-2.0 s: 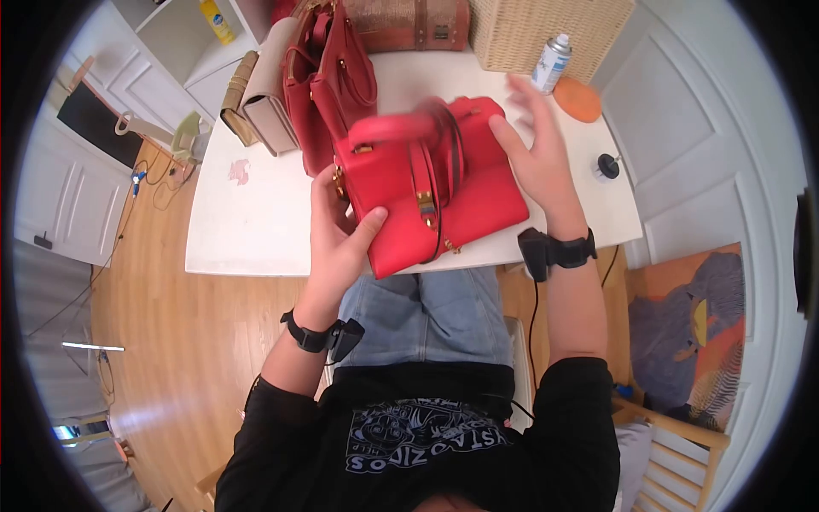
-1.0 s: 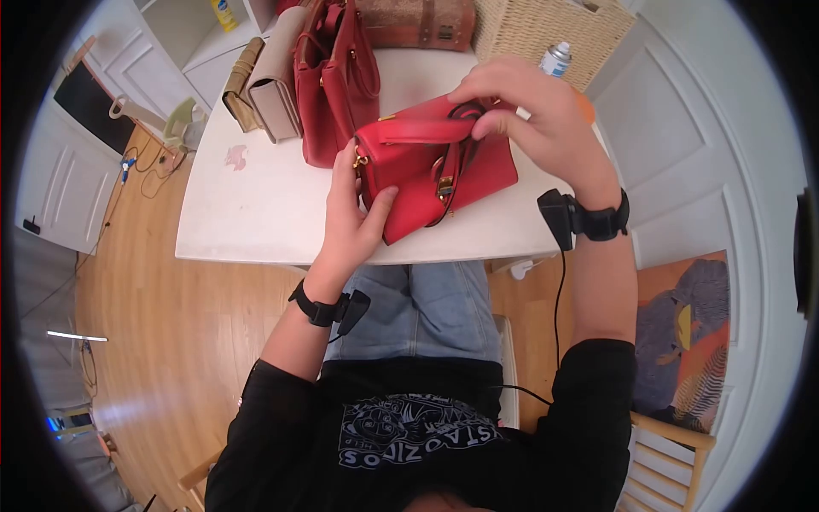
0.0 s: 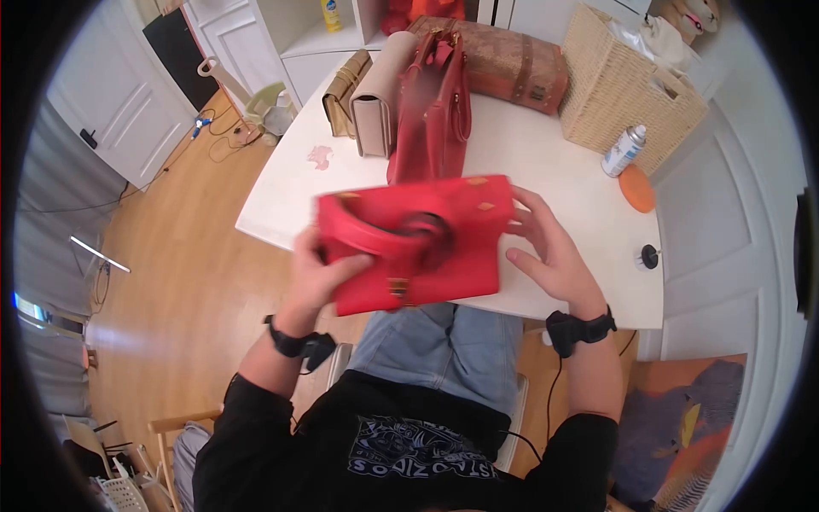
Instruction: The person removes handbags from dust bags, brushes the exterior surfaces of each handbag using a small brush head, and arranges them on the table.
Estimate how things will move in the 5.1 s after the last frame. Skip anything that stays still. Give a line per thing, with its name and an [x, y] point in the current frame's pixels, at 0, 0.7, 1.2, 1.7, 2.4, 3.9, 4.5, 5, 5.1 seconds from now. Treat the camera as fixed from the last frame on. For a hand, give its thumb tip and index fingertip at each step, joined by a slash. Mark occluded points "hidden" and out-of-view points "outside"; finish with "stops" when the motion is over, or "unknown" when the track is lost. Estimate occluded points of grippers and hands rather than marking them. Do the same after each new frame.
small bright red flap handbag: [413, 243] [308, 82] [318, 80] [332, 80] [328, 76] [363, 49] [309, 89] [304, 97] [303, 101]
large dark red zippered handbag: [431, 113] [431, 113] [431, 113] [431, 113] [431, 113] [501, 147] stops
pale beige flap handbag: [381, 96] [381, 96] [381, 96] [381, 96] [381, 96] [418, 95] [425, 112] stops
small tan handbag: [346, 93] [346, 93] [346, 93] [346, 93] [346, 93] [378, 80] [378, 97] stops
left hand: [361, 257]/[349, 210] [299, 96]/[284, 88] [317, 111]/[307, 91] [329, 108]/[313, 87] [310, 74]/[302, 64] [428, 125]/[423, 86] [275, 86]/[273, 81] [265, 82]/[272, 67] [265, 80]/[272, 65]
right hand: [512, 248]/[513, 190] [526, 202]/[521, 198] [519, 201]/[518, 201] [516, 193]/[516, 182] [514, 190]/[510, 185] [543, 168]/[549, 155] [537, 166]/[541, 155] stops

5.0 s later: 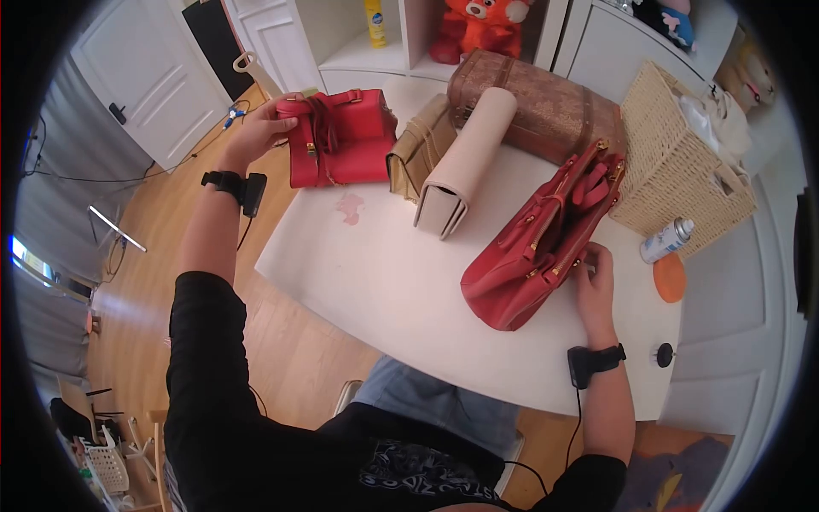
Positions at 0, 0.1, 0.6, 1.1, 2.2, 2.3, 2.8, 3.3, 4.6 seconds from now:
small bright red flap handbag: [339, 138] [338, 143] [377, 128] [399, 137] [381, 121] [378, 121] [382, 121] [386, 122] [376, 127]
pale beige flap handbag: [465, 163] [465, 163] [465, 163] [465, 163] [465, 163] [465, 163] [472, 159] [467, 166] [451, 173]
left hand: [297, 115]/[305, 97] [296, 113]/[306, 95] [373, 51]/[393, 55] [371, 97]/[378, 91] [383, 172]/[371, 146] [380, 169]/[370, 146] [360, 168]/[363, 151] [364, 162]/[360, 141] [361, 158]/[355, 149]
right hand: [577, 260]/[584, 245] [577, 260]/[584, 245] [574, 258]/[583, 246] [575, 257]/[587, 241] [581, 199]/[588, 172] [586, 169]/[589, 143] [461, 197]/[448, 167] [410, 165]/[421, 157] [391, 176]/[394, 125]

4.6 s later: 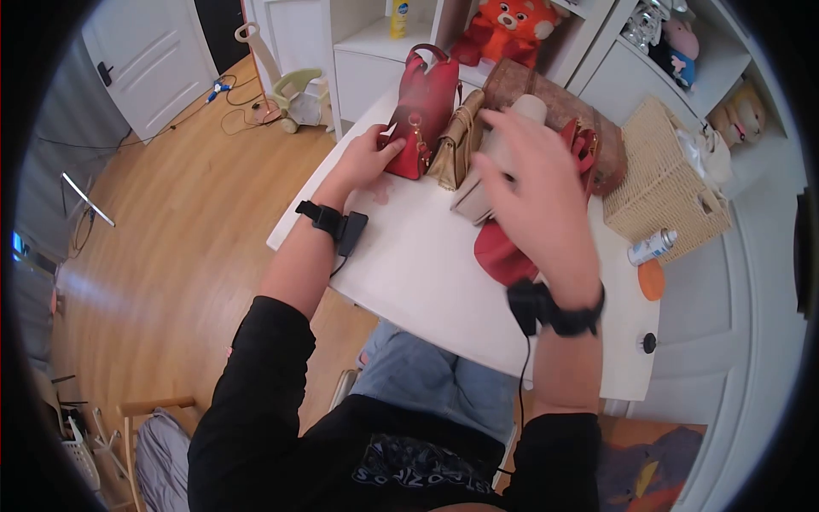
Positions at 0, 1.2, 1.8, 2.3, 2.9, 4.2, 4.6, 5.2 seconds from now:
large dark red zippered handbag: [509, 243] [567, 211] [547, 205] [550, 209] [562, 207] [556, 215] stops
pale beige flap handbag: [489, 166] [515, 163] stops
small black brush head with white bristles: [648, 343] [648, 343] [648, 343] [645, 339] [582, 240] [582, 272] [520, 287] [516, 296]
left hand: [400, 139]/[388, 129] [570, 245]/[578, 215] [527, 225]/[542, 187] [538, 232]/[545, 182] [558, 239]/[559, 185] [530, 211]/[518, 228] [510, 184]/[506, 201] [508, 180]/[506, 194]
right hand: [488, 158]/[498, 114] [586, 265]/[590, 248] [638, 284]/[638, 273] [658, 334]/[660, 339] [610, 246]/[602, 252] [601, 285]/[609, 286] [535, 307]/[545, 314] [532, 311]/[544, 315]

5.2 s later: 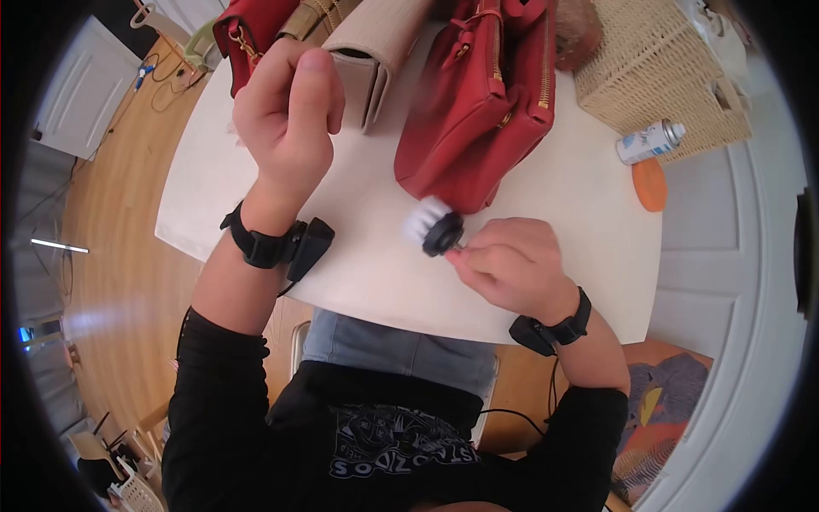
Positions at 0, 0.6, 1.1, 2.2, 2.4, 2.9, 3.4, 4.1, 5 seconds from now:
small black brush head with white bristles: [435, 228] [444, 219] [517, 213] [540, 150] [538, 152] [565, 131] [574, 140] [549, 133] [550, 132]
left hand: [313, 57]/[332, 82] [325, 59]/[340, 86] [344, 63]/[353, 94] [390, 86]/[383, 118] [375, 80]/[371, 116] [383, 86]/[380, 118] [389, 84]/[385, 116] [391, 89]/[383, 120] [401, 92]/[389, 121]
right hand: [452, 256]/[471, 263] [471, 245]/[486, 249] [542, 191]/[553, 186] [562, 159]/[557, 162] [553, 162]/[550, 165] [579, 154]/[569, 149] [594, 155]/[581, 148] [568, 149]/[559, 147] [583, 143]/[574, 141]

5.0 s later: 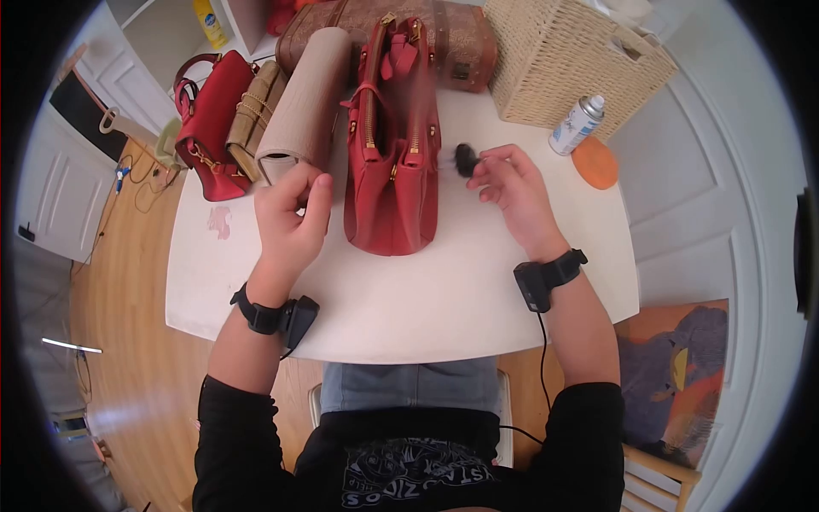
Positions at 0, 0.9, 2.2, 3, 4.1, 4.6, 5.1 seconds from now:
large dark red zippered handbag: [394, 138] [394, 138] [439, 167] [424, 160] [434, 159] stops
small black brush head with white bristles: [459, 160] [462, 152] [547, 130] [543, 126] [553, 134] [535, 146] [543, 141]
left hand: [320, 174]/[320, 199] [323, 176]/[325, 198] [370, 232]/[359, 227] [322, 200]/[334, 189] [327, 185]/[342, 187] [333, 190]/[349, 191] [336, 189]/[350, 192]
right hand: [495, 156]/[488, 158] [489, 163]/[482, 163] [582, 146]/[571, 142] [558, 144]/[551, 147] [575, 139]/[569, 140] [558, 144]/[555, 150] [557, 144]/[556, 146]

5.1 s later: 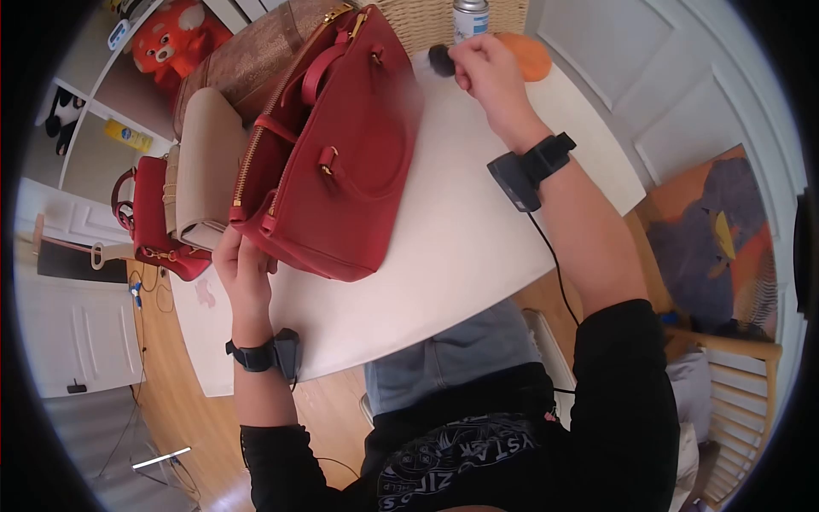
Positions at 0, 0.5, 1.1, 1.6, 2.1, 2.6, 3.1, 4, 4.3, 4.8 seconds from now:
large dark red zippered handbag: [331, 147] [332, 148] [334, 146] [332, 147] [332, 148] [329, 163] [332, 156] [322, 196] [352, 127] [358, 172]
small black brush head with white bristles: [435, 61] [430, 76] [410, 24] [442, 48] [430, 80] [443, 53] [430, 74] [419, 33] [412, 37] [400, 79]
left hand: [247, 225]/[265, 219] [246, 224]/[266, 212] [255, 223]/[275, 215] [250, 223]/[269, 222] [251, 223]/[270, 218] [264, 225]/[281, 222] [267, 226]/[282, 222] [246, 228]/[266, 213] [248, 165]/[251, 147] [309, 123]/[312, 111]
right hand: [451, 55]/[453, 58] [447, 63]/[449, 69] [450, 22]/[451, 24] [456, 43]/[457, 48] [445, 66]/[448, 71] [457, 46]/[455, 53] [441, 69]/[435, 71] [445, 44]/[432, 42] [441, 46]/[428, 42] [417, 90]/[411, 93]

